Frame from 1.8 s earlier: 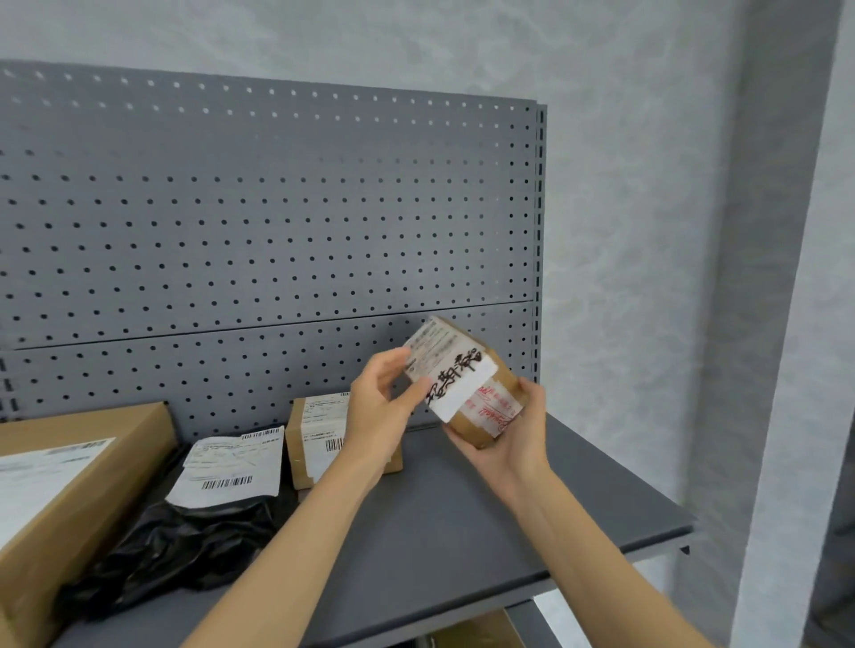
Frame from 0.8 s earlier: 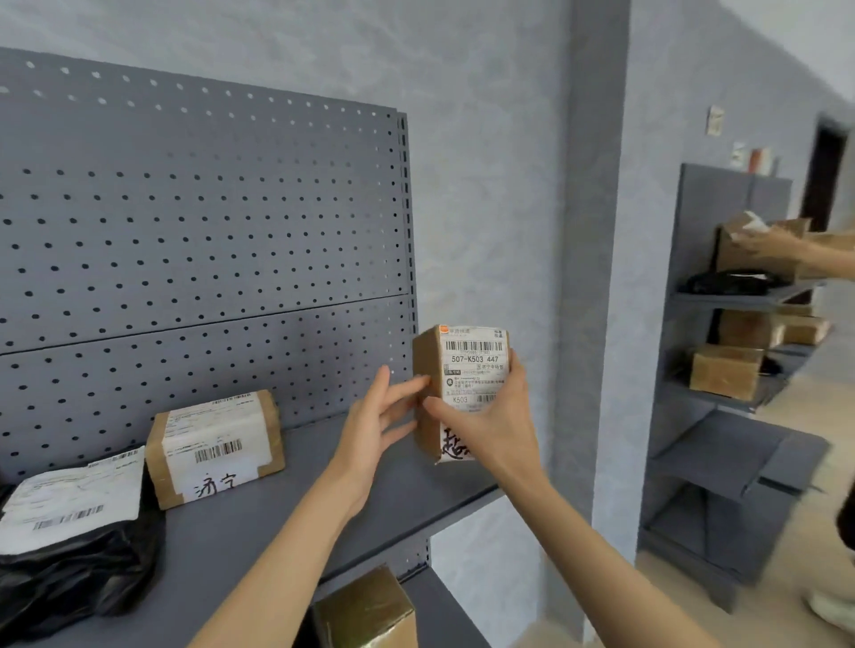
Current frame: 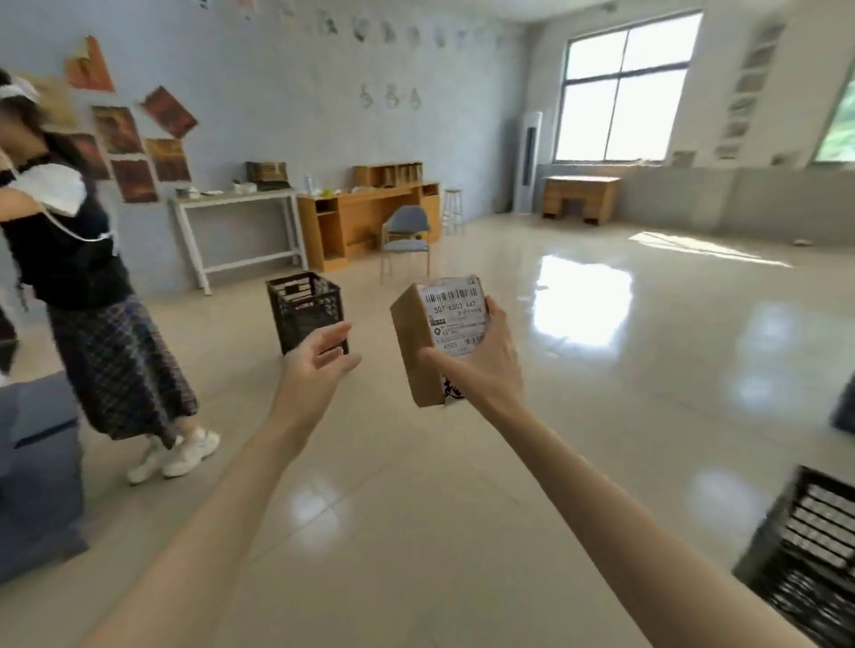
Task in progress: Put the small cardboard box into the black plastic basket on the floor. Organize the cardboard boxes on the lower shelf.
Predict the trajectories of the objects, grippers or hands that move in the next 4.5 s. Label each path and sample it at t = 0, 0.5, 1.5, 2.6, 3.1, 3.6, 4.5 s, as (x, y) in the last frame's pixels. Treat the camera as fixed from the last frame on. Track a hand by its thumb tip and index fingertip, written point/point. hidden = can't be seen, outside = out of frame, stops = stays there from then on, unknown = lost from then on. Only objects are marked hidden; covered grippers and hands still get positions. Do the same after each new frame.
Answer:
small cardboard box with handwritten label: (441, 339) outside outside outside outside outside hidden
left hand: (359, 351)/(353, 319) outside outside outside outside outside outside
right hand: (419, 351)/(480, 296) outside outside outside outside outside outside

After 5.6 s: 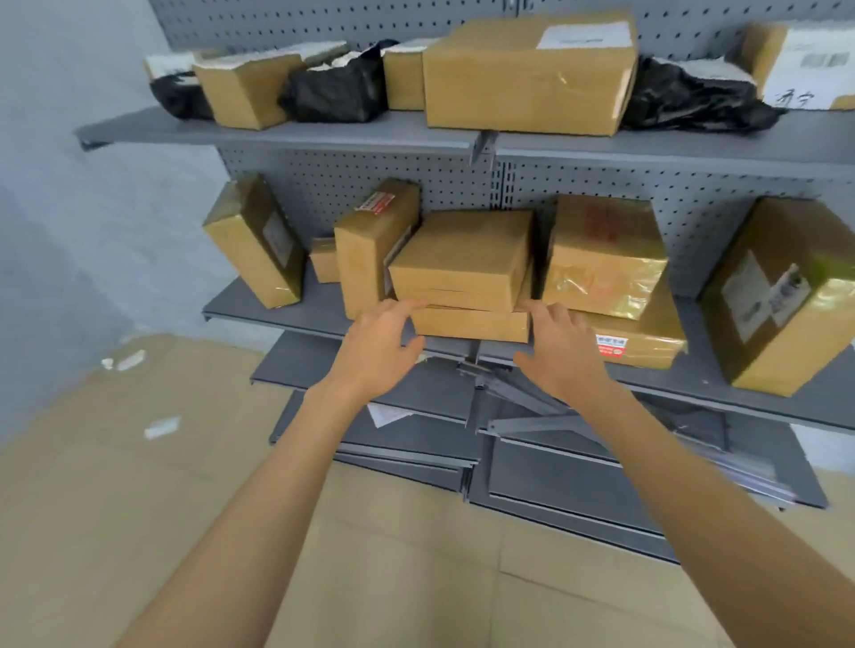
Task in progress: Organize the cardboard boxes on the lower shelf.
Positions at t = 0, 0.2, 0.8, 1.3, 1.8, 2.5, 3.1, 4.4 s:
flat cardboard box with yellow tape: (255, 242) (255, 242) (255, 242) (254, 233) (247, 248) (269, 283) (267, 259) (255, 256)
small cardboard box with white shipping label: (325, 259) (325, 259) (325, 259) (325, 259) (325, 259) (325, 259) (325, 259) (341, 255)
left hand: (421, 331)/(426, 296) (334, 322)/(337, 291) (207, 253)/(212, 230) (244, 231)/(236, 209) (222, 224)/(213, 204) (208, 290)/(213, 270) (211, 275)/(220, 250) (260, 256)/(266, 232)
right hand: (519, 350)/(527, 300) (431, 335)/(437, 291) (271, 287)/(285, 255) (276, 269)/(290, 244) (276, 250)/(297, 245) (268, 298)/(310, 276) (263, 288)/(301, 278) (320, 253)/(332, 250)

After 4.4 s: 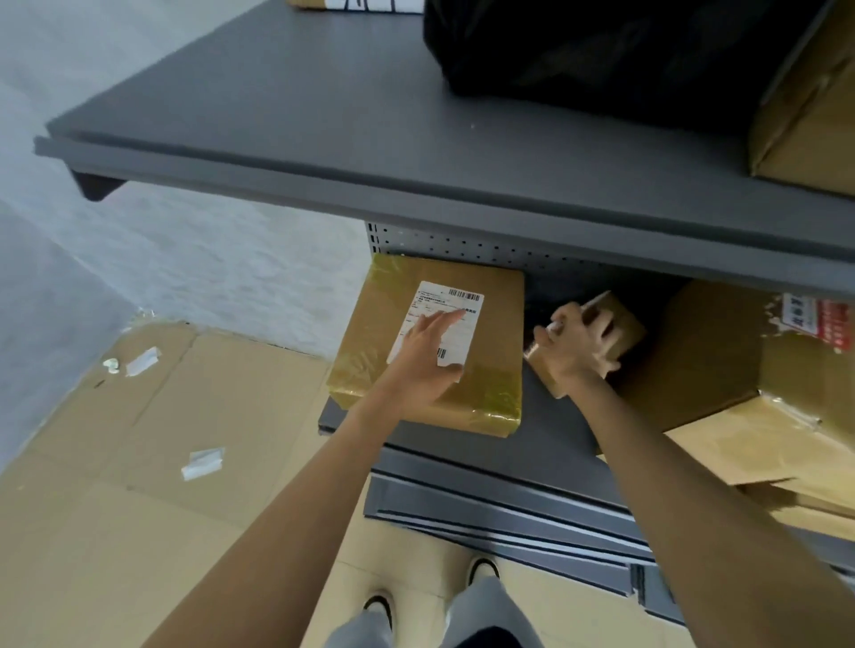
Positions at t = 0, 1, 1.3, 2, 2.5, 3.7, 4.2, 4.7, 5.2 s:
small cardboard box with white shipping label: (588, 341) (592, 379) (584, 350) (551, 336) (572, 326) (566, 315) (563, 326) stops
flat cardboard box with red sticker: (728, 387) (728, 387) (728, 387) (728, 387) (728, 387) (728, 387) (747, 410) (774, 489) (772, 543)
left hand: (463, 365)/(461, 305) (564, 440)/(553, 360) (557, 416)/(541, 340) (551, 338)/(518, 313) (578, 369)/(594, 368) (597, 335)/(587, 334) (713, 345)/(691, 329) (799, 464)/(645, 379) (642, 568)/(597, 472)
right hand: (538, 330)/(555, 321) (589, 428)/(622, 368) (582, 381)/(623, 349) (586, 307)/(616, 292) (574, 353)/(598, 340) (641, 304)/(642, 282) (725, 340)/(849, 307) (697, 486)/(724, 365) (796, 561)/(821, 482)

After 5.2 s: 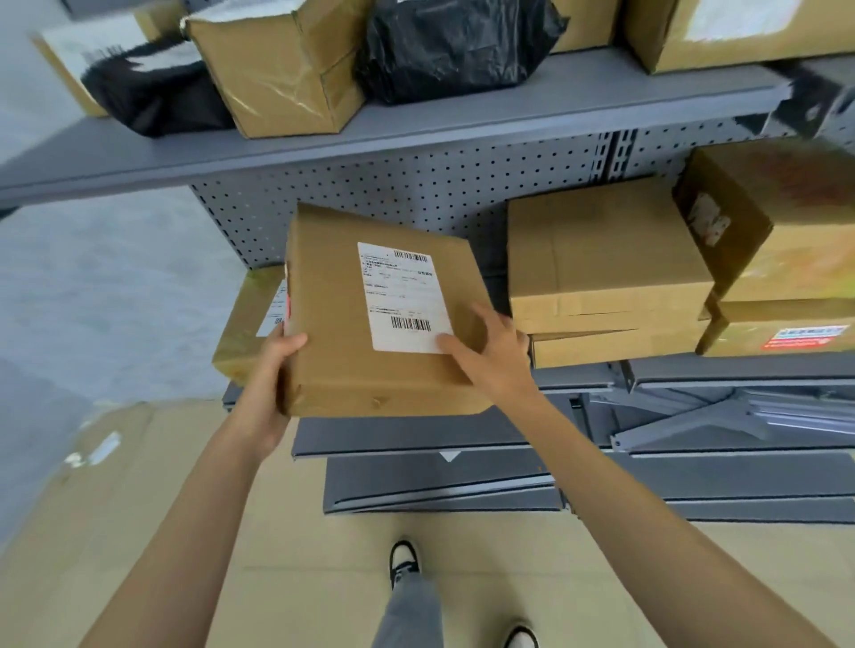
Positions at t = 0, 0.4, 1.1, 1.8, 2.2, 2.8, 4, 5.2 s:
flat cardboard box with red sticker: (387, 314) (391, 331) (449, 337) (481, 337) (482, 332) (480, 317) (455, 312) (455, 312)
large cardboard box with handwritten label: (604, 254) (604, 254) (604, 254) (604, 254) (604, 254) (604, 254) (677, 233) (686, 240)
left hand: (305, 335)/(322, 319) (279, 356)/(314, 344) (363, 348)/(379, 341) (394, 362)/(401, 329) (405, 344)/(415, 331) (417, 323)/(415, 321) (596, 283)/(554, 271) (629, 247)/(570, 264)
right hand: (439, 335)/(468, 298) (476, 351)/(469, 352) (520, 349)/(512, 353) (550, 361)/(544, 362) (543, 342)/(541, 349) (520, 333)/(548, 345) (746, 265)/(758, 290) (645, 313)/(643, 277)

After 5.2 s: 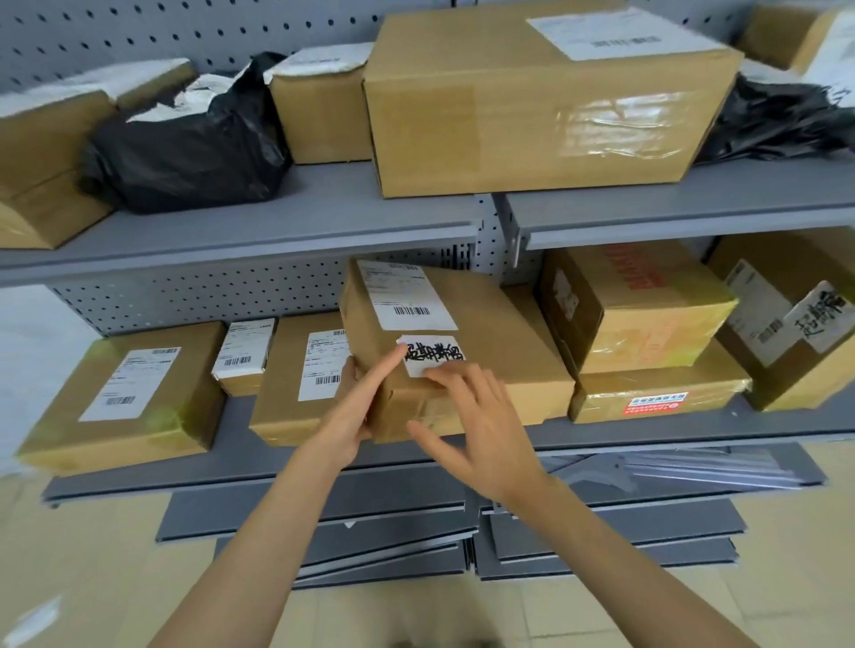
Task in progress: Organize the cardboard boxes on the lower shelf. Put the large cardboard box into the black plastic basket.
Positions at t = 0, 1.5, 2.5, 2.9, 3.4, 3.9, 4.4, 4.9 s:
large cardboard box with handwritten label: (448, 345) outside hidden hidden hidden hidden hidden hidden
left hand: (407, 347)/(386, 350) outside/(596, 536) unknown
right hand: (411, 418)/(424, 375) outside unknown

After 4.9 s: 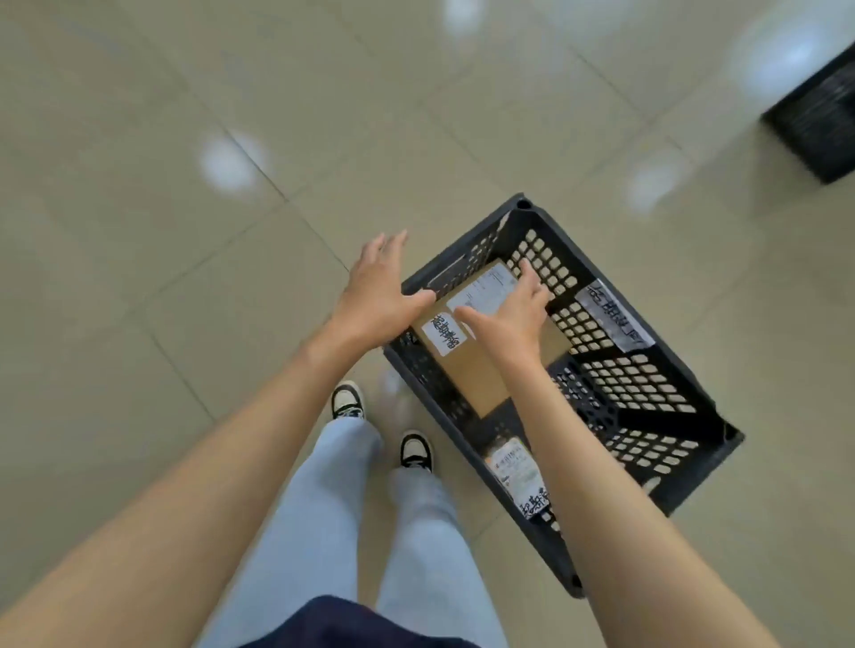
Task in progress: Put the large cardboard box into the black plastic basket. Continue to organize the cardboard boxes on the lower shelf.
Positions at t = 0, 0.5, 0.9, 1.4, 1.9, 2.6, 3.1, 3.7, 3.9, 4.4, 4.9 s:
left hand: (434, 287)/(402, 220) outside unknown
right hand: (456, 306)/(524, 258) outside outside outside outside unknown

